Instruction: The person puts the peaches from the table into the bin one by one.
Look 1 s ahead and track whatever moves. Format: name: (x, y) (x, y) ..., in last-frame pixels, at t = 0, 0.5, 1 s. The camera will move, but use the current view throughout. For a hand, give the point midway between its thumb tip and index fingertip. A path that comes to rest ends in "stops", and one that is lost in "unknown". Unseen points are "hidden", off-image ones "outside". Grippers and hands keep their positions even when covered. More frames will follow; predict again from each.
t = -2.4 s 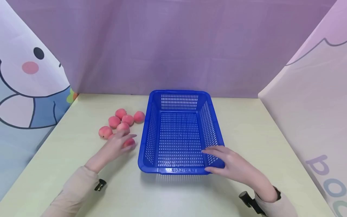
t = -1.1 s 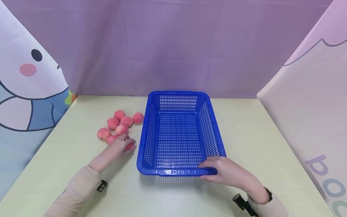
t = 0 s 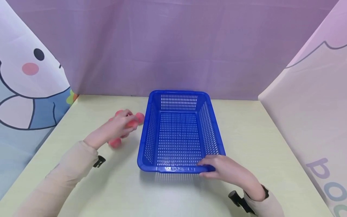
pink peach: (131, 124) (150, 109) (170, 99)
left hand: (136, 125) (154, 109) (174, 99)

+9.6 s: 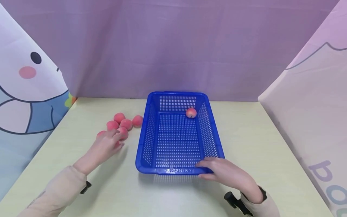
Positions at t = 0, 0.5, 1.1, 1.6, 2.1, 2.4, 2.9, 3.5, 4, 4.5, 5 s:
pink peach: (115, 146) (115, 146) (114, 147) (115, 147) (115, 146) (115, 146) (116, 140) (121, 132) (129, 125) (144, 119) (163, 115)
left hand: (123, 140) (118, 144) (119, 146) (119, 148) (120, 144) (119, 146) (118, 142) (124, 133) (130, 129) (146, 121) (163, 116)

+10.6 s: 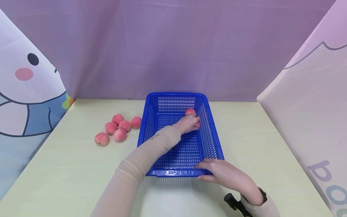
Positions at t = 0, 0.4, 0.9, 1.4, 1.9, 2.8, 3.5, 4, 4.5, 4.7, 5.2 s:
left hand: (198, 125) (199, 125) (196, 125) (189, 122) (183, 121) (163, 123) (140, 125) (125, 130) (113, 133) (108, 132) (106, 134)

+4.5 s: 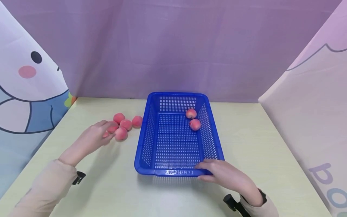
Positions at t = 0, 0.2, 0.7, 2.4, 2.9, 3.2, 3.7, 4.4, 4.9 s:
pink peach: (105, 136) (105, 136) (105, 136) (104, 138) (104, 138) (103, 137) (104, 132) (112, 122) (121, 114)
left hand: (114, 131) (109, 131) (107, 132) (107, 138) (106, 138) (107, 138) (106, 135) (115, 123) (124, 115)

